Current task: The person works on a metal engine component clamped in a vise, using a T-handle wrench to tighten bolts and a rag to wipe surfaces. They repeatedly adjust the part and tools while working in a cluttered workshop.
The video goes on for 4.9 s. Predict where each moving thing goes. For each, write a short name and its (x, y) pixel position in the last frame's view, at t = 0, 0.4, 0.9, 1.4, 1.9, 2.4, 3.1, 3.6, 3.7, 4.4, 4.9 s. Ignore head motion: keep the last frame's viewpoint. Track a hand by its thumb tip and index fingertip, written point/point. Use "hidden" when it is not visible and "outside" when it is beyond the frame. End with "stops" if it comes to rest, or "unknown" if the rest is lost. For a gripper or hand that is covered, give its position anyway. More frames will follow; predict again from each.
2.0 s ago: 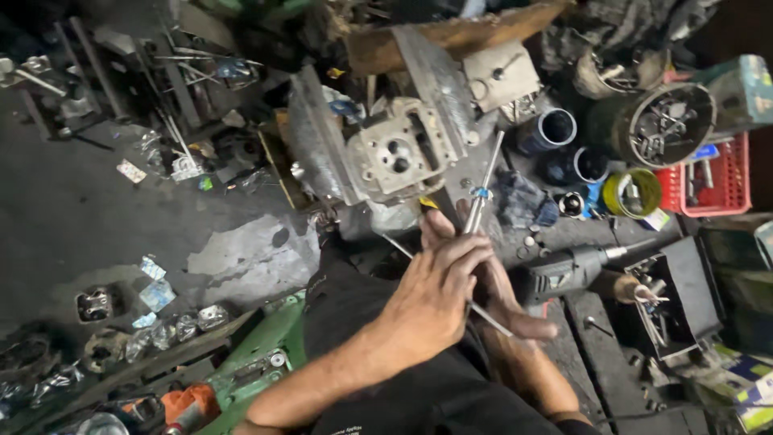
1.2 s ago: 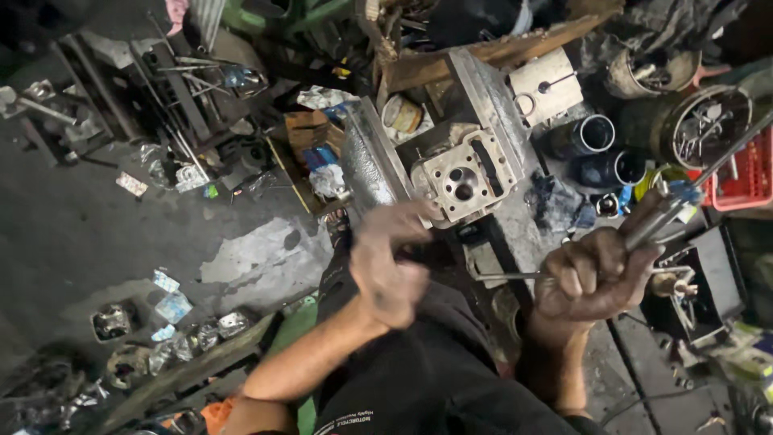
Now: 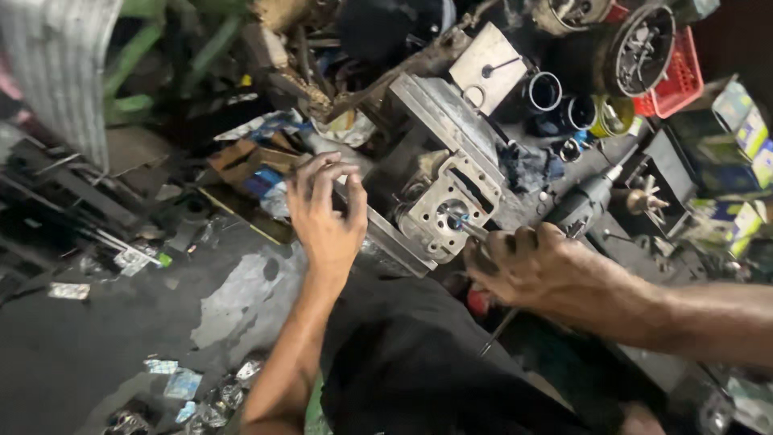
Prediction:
metal T-handle wrench with blue cutter tip: (489, 242) (485, 242) (507, 245) (480, 250) (476, 244) (475, 243) (472, 249) (472, 247) (467, 242) stops
left hand: (354, 179)/(351, 171) (353, 175)/(318, 154) (371, 178)/(352, 163) (433, 253)/(424, 223) (433, 250)/(420, 222) (436, 251)/(423, 222) (434, 298)/(431, 259) (427, 254)/(411, 210) (426, 253)/(413, 209) (434, 330)/(447, 308) (427, 343)/(391, 286)
right hand: (499, 263)/(491, 240) (495, 258)/(488, 243) (524, 232)/(498, 210) (537, 244)/(525, 207) (528, 275)/(539, 249) (513, 309)/(498, 279) (496, 263)/(475, 228) (547, 206)/(542, 169) (554, 206)/(542, 181) (518, 229)/(480, 225) (484, 259)/(439, 229)

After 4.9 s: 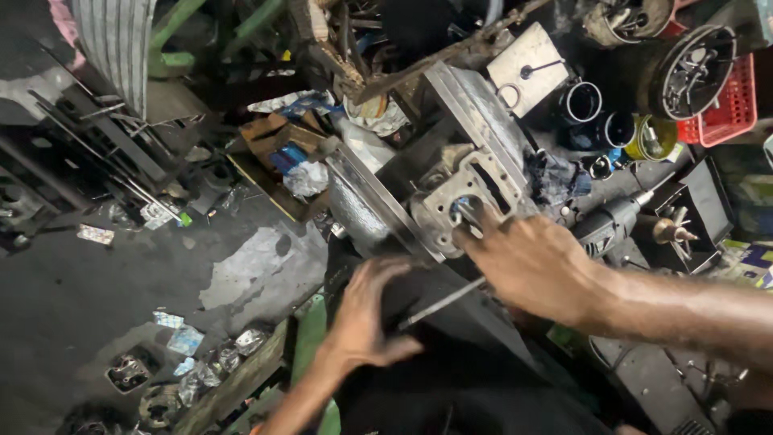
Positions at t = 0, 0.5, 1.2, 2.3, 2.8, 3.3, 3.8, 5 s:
metal T-handle wrench with blue cutter tip: (484, 234) (529, 237) (476, 223) (495, 219) (517, 242) (500, 215) (519, 249) (497, 216)
left hand: (426, 328)/(402, 265) (638, 171)/(622, 126) (433, 315)/(418, 283) (449, 300)/(439, 297) (591, 168)/(598, 92) (514, 241)/(478, 248) (504, 329)/(497, 218) (533, 204)/(538, 116)
right hand: (499, 256)/(460, 219) (510, 242)/(488, 217) (467, 261)/(472, 193) (490, 262)/(484, 189) (510, 234)/(496, 226) (553, 237)/(545, 174) (524, 290)/(521, 276) (498, 251)/(469, 233)

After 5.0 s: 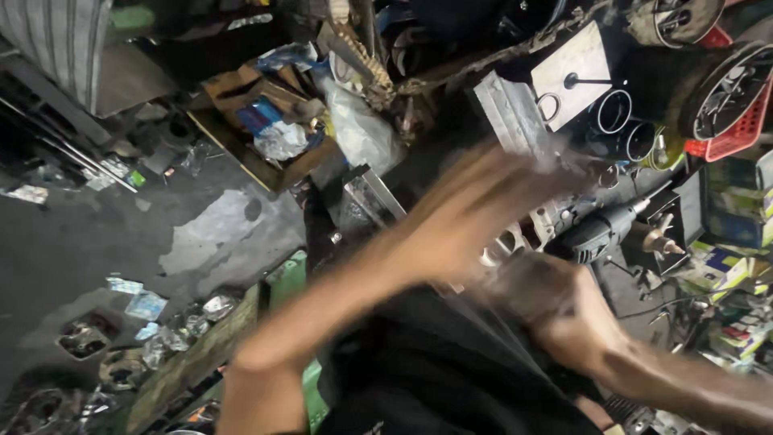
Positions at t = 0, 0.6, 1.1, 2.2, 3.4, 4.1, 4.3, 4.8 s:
metal T-handle wrench with blue cutter tip: (528, 271) (528, 298) (509, 309) (526, 282) (531, 289) (527, 282) (513, 269) (573, 298)
left hand: (577, 270)/(606, 174) (507, 362)/(477, 362) (489, 385)/(512, 281) (491, 390)/(480, 304) (501, 380)/(520, 302) (497, 352)/(495, 321) (453, 361)/(432, 312) (652, 303)/(640, 283)
right hand: (525, 310)/(495, 288) (596, 327)/(574, 321) (497, 349)/(504, 324) (545, 329)/(520, 294) (536, 316)/(519, 302) (584, 330)/(564, 278) (551, 327)/(521, 292) (574, 285)/(562, 271)

